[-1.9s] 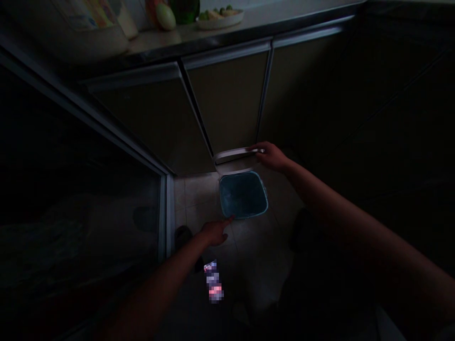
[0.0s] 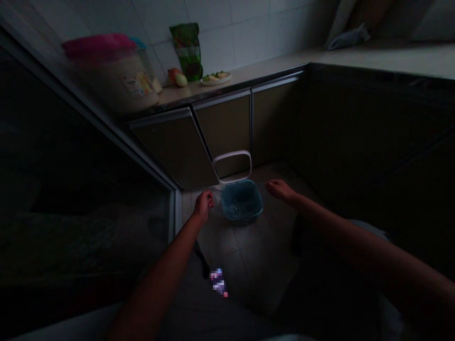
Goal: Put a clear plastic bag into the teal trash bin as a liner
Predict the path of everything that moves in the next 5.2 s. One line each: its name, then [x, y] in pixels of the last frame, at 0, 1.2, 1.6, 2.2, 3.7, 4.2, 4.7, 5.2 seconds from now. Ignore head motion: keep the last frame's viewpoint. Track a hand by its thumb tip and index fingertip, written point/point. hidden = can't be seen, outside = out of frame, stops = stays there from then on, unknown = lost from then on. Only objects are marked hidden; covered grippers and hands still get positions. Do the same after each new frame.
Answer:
clear plastic bag: [239, 201] [246, 240] [245, 235] [243, 225] stops
left hand: [210, 192]/[210, 197] [209, 214]/[212, 214] [219, 218]/[215, 223] [214, 213]/[212, 210] [230, 233]/[230, 226] [238, 218]/[235, 221] [239, 211]/[227, 217] [177, 175]/[198, 196]
right hand: [266, 184]/[268, 190] [285, 215]/[295, 221] [280, 215]/[281, 217] [277, 201]/[282, 206] [271, 207]/[264, 198] [269, 211]/[268, 212] [263, 216]/[269, 219] [304, 158]/[287, 182]

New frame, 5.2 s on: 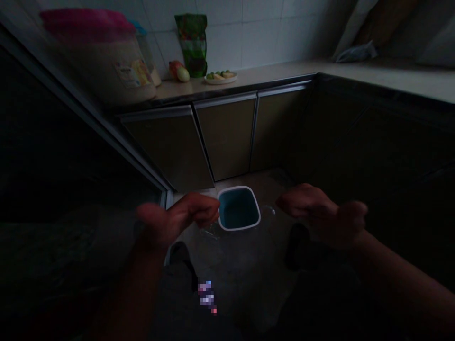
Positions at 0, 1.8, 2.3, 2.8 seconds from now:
white hinged bin rim: [238, 208] [238, 207] [237, 194] hidden
left hand: [172, 192]/[195, 212] [210, 228]/[205, 234] [212, 229]/[207, 235] [214, 226]/[209, 233]
right hand: [337, 188]/[302, 206] [254, 226]/[254, 229] [249, 180]/[249, 184] unknown

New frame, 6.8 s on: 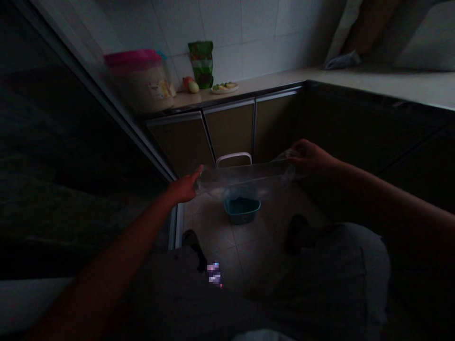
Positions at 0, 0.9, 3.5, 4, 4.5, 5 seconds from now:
clear plastic bag: [245, 179] [234, 195] [235, 198] [236, 197] [240, 197] [241, 198]
left hand: [197, 192]/[201, 167] [219, 200]/[219, 180] [216, 197]/[216, 194] [230, 206]/[233, 204] [227, 209]/[228, 208] [226, 210]/[228, 209]
right hand: [285, 159]/[291, 153] [244, 206]/[238, 201] unknown

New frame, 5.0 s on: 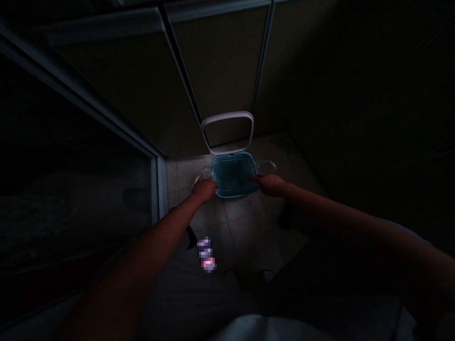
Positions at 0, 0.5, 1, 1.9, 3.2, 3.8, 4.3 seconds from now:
left hand: [216, 191]/[218, 189] [213, 190]/[218, 189] [212, 194]/[214, 196] [210, 191]/[212, 192] [209, 159]/[209, 161] [211, 160]/[212, 161] [202, 141]/[205, 148]
right hand: [261, 186]/[249, 181] [262, 184]/[257, 175] [270, 187]/[268, 187] [261, 183]/[259, 183] [253, 155]/[255, 159] [254, 158]/[254, 162] [255, 141]/[251, 136]

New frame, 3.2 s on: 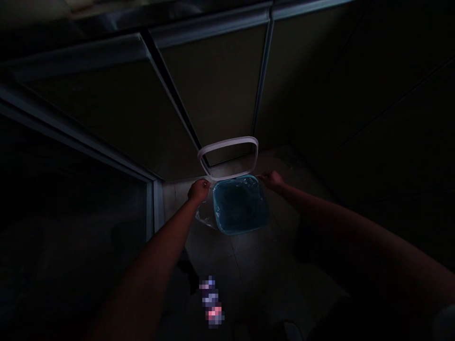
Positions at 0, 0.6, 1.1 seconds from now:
left hand: [210, 184]/[209, 185] [212, 184]/[212, 184] [201, 168]/[204, 174]
right hand: [258, 176]/[260, 179] [259, 179]/[260, 183] [261, 165]/[256, 158]

